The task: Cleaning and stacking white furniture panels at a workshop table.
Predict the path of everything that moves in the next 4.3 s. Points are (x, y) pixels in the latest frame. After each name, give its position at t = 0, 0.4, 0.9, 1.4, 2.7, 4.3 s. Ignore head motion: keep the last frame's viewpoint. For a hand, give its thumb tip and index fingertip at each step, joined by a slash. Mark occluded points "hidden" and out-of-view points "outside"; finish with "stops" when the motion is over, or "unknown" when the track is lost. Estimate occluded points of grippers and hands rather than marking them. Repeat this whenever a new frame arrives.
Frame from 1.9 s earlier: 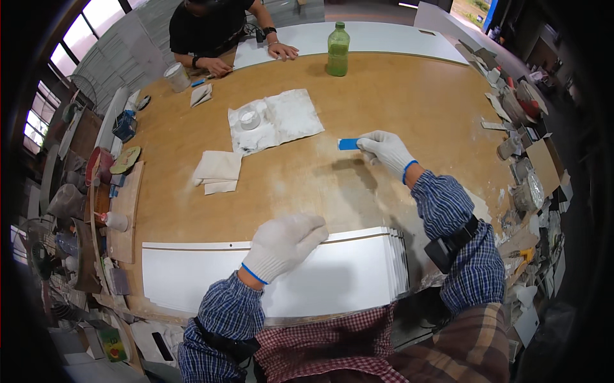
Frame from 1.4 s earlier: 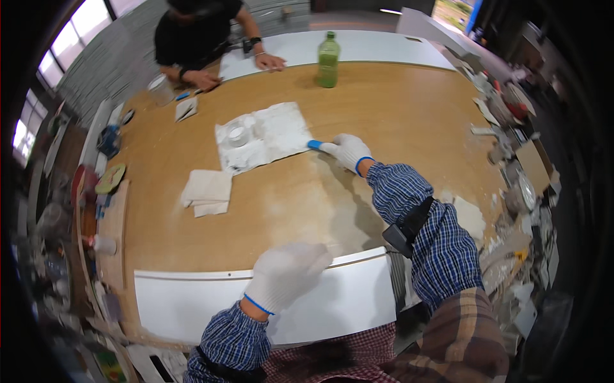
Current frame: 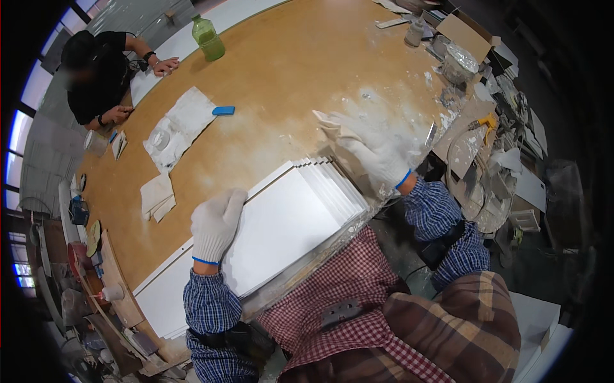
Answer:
stack of white panels: (253, 244) (253, 244) (253, 244) (253, 244) (253, 244) (230, 256)
beige wiping cloth: (336, 132) (348, 150) (372, 179) (385, 152) (416, 163) (393, 117)
left hand: (240, 193)/(237, 195) (238, 191)/(235, 194) (236, 193)/(232, 194) (237, 191)/(235, 193) (219, 199)/(222, 200) (155, 305)/(167, 296)
right hand: (339, 149)/(326, 136) (354, 157)/(345, 148) (377, 195)/(366, 165) (389, 157)/(379, 150) (423, 168)/(407, 158) (374, 164)/(360, 164)

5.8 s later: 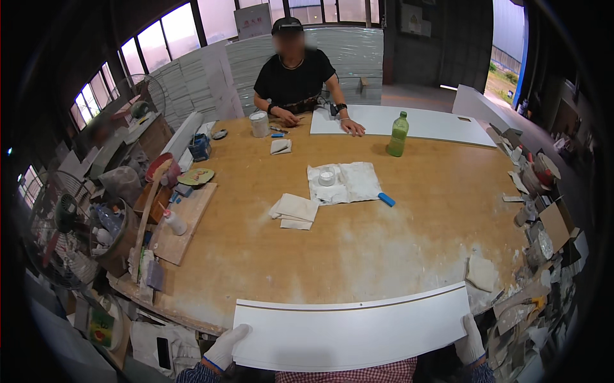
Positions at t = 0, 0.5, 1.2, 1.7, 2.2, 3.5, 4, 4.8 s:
stack of white panels: (353, 333) (353, 336) (351, 327) (347, 334) (358, 333) (341, 325) (351, 321) (360, 326)
left hand: (245, 327)/(253, 327) (238, 341)/(247, 339) (226, 328)/(236, 326) (234, 305)/(245, 319) (234, 278)/(246, 303) (232, 285)/(253, 280) (256, 293)/(252, 293) (244, 254)/(247, 265)
right hand: (469, 317)/(457, 308) (470, 318)/(457, 310) (477, 307)/(463, 304) (476, 284)/(463, 299) (480, 271)/(468, 290) (429, 240)/(406, 241) (457, 238)/(437, 236) (456, 276)/(454, 279)

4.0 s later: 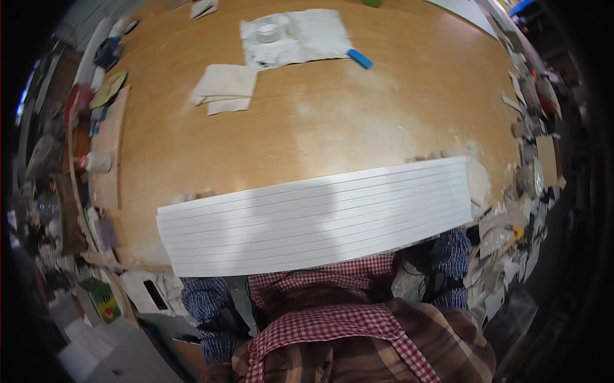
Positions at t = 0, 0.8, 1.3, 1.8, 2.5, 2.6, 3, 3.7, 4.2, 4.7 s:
stack of white panels: (321, 220) (387, 235) (407, 230) stops
beige wiping cloth: (477, 182) (477, 182) (477, 182) (488, 164) (448, 290) (441, 294) (428, 312) (479, 262) (507, 259) (526, 258)
yellow air blow gun: (518, 232) (518, 232) (518, 232) (518, 232) (518, 232) (518, 232) (518, 232) (521, 227) (522, 224) (528, 326)
left hand: (204, 203)/(200, 204) (179, 157)/(186, 169) (152, 174)/(156, 193) (134, 194)/(155, 213) (478, 277)/(476, 236) (457, 281)/(455, 238) (445, 295)/(440, 278) (488, 250)/(470, 235) (516, 234)/(507, 219) (531, 240)/(526, 231)
right hand: (466, 138)/(440, 128) (447, 174)/(443, 175) (470, 184)/(473, 174) (496, 168)/(492, 161) (469, 245)/(459, 231) (465, 251)/(449, 240) (469, 269)/(456, 257) (502, 206)/(509, 221) (518, 213)/(516, 217) (526, 327)/(533, 312)

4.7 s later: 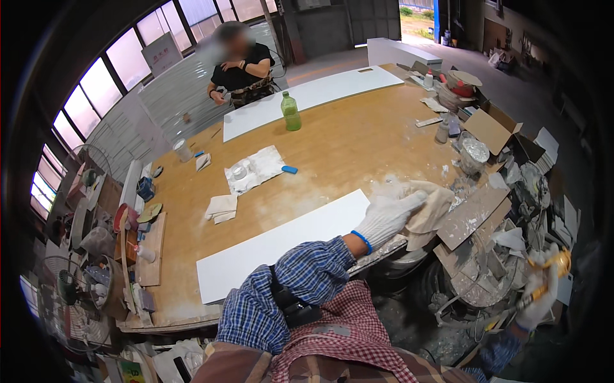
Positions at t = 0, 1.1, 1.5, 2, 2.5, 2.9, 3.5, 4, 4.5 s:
beige wiping cloth: (426, 211) (532, 224) (528, 215) (534, 192) (528, 228) (534, 233) (541, 202) (539, 194) (532, 211)
yellow air blow gun: (556, 263) (490, 311) (484, 311) (457, 309) (494, 309) (475, 318) (462, 328) (456, 330) (480, 322)
left hand: (422, 195)/(428, 195) (529, 222)/(536, 224) (514, 221)/(518, 218) (494, 181)/(496, 178) (500, 209)/(505, 205) (497, 220)/(506, 213) (492, 231)/(500, 232) (505, 201)/(506, 203) (496, 221)/(507, 222)
right hand: (553, 267)/(553, 247) (484, 313)/(482, 300) (476, 310)/(476, 291) (444, 311)/(446, 298) (480, 310)/(483, 298) (459, 320)/(464, 308) (448, 332)/(450, 318) (442, 332)/(441, 322) (468, 323)/(465, 313)

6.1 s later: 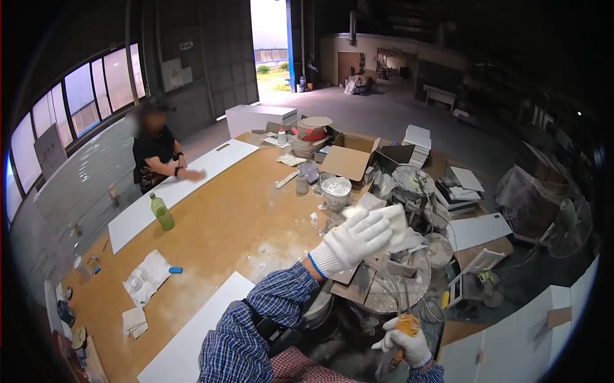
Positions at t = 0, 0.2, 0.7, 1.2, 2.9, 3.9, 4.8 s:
beige wiping cloth: (386, 226) (384, 244) (338, 239) (282, 282) (204, 371) (212, 330) (215, 333)
yellow air blow gun: (407, 326) (399, 336) (380, 338) (404, 272) (356, 229) stops
left hand: (368, 237)/(385, 222) (357, 238)/(369, 227) (337, 245)/(358, 251) (271, 291)/(272, 281) (176, 382)/(171, 368) (193, 321)/(199, 318) (196, 323)/(203, 321)
right hand: (376, 348)/(371, 341) (382, 347)/(375, 339) (365, 347)/(362, 331) (397, 271)/(386, 270) (230, 342)/(229, 333) (210, 315)/(213, 315) (212, 316)/(212, 315)

